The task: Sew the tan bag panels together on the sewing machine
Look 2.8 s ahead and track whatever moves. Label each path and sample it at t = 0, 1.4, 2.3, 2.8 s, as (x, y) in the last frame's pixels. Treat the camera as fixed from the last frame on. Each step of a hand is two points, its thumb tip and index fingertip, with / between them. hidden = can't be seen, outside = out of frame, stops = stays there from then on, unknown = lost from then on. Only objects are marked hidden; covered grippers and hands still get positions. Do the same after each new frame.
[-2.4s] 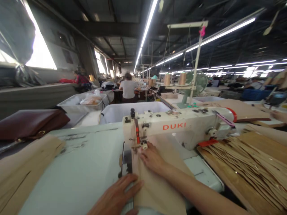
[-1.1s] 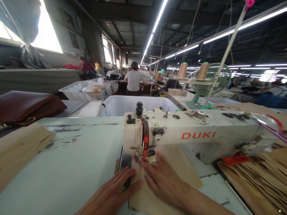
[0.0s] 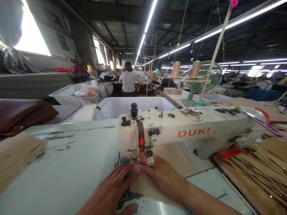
tan fabric panel with zipper: (161, 167) (160, 165) outside (171, 202)
left hand: (133, 201)/(143, 170) (137, 194)/(141, 168) (135, 196)/(138, 172) (135, 210)/(140, 173)
right hand: (146, 175)/(137, 170) (146, 168)/(138, 165) (146, 175)/(142, 166) (146, 177)/(139, 166)

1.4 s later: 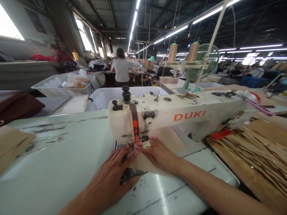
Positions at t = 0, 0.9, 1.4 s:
tan fabric panel with zipper: (157, 149) (165, 192) (167, 179)
left hand: (135, 176)/(138, 153) (133, 177)/(136, 157) (134, 188)/(137, 158)
right hand: (143, 153)/(135, 150) (143, 159)/(140, 151) (144, 160)/(136, 151)

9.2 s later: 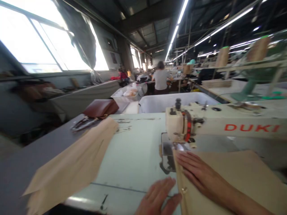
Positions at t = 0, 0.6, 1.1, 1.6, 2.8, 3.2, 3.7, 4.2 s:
tan fabric panel with zipper: (229, 188) (219, 184) (222, 188) (235, 207) (238, 210) (238, 208) (235, 206) (227, 184)
tan fabric panel with slit: (74, 164) (65, 166) (68, 168) (159, 186) (163, 194) (159, 194) (157, 181) (155, 164)
left hand: (167, 203)/(169, 187) (90, 150)/(83, 155) (79, 139)/(74, 148) (183, 200)/(177, 211) (172, 173)/(173, 157) (171, 176)/(176, 162) (176, 182)/(177, 163) (176, 174)/(176, 154)
right hand: (181, 172)/(171, 160) (180, 173)/(171, 161) (180, 173)/(171, 161) (180, 182)/(174, 160) (187, 184)/(174, 168) (188, 184)/(174, 167) (184, 171)/(176, 159) (182, 164)/(174, 153)

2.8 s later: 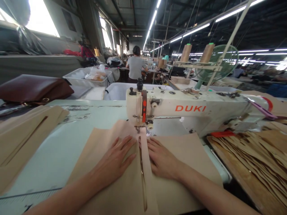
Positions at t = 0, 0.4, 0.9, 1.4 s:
tan fabric panel with zipper: (179, 170) (179, 169) (178, 168) (175, 154)
tan fabric panel with slit: (114, 176) (110, 177) (108, 165) (112, 148)
left hand: (134, 155)/(137, 140) (133, 158)/(139, 144) (136, 162)/(140, 145) (138, 156)/(140, 138)
right hand: (146, 161)/(136, 149) (146, 162)/(136, 149) (144, 151)/(139, 141) (144, 146)/(139, 137)

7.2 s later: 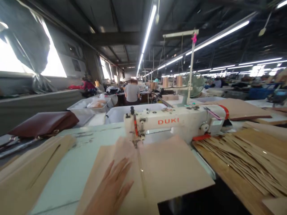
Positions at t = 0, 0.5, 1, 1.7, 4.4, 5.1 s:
tan fabric panel with zipper: (170, 166) (170, 166) (170, 164) (168, 164) (162, 148) (164, 148)
tan fabric panel with slit: (119, 185) (117, 194) (110, 182) (106, 193) (117, 163) (115, 167)
left hand: (130, 188)/(134, 169) outside/(143, 204) (121, 201)/(125, 184) (127, 208)/(133, 185) (131, 176)/(140, 172) (134, 187)/(142, 171)

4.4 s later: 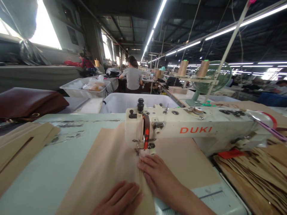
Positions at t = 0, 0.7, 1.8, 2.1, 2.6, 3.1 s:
tan fabric panel with zipper: (177, 164) (179, 162) (172, 153) (171, 149) (169, 145) (169, 145)
tan fabric panel with slit: (110, 176) (107, 182) (110, 167) (111, 160) (112, 152) (112, 148)
left hand: (129, 200)/(143, 194) outside/(147, 201) (128, 207)/(143, 166) (136, 189)/(147, 162) (140, 192)/(143, 159) (137, 191)/(143, 157)
right hand: (146, 174)/(136, 165) (143, 149)/(143, 147) (146, 161)/(139, 159) (147, 162)/(140, 163) (147, 162)/(138, 157) (147, 160)/(139, 153)

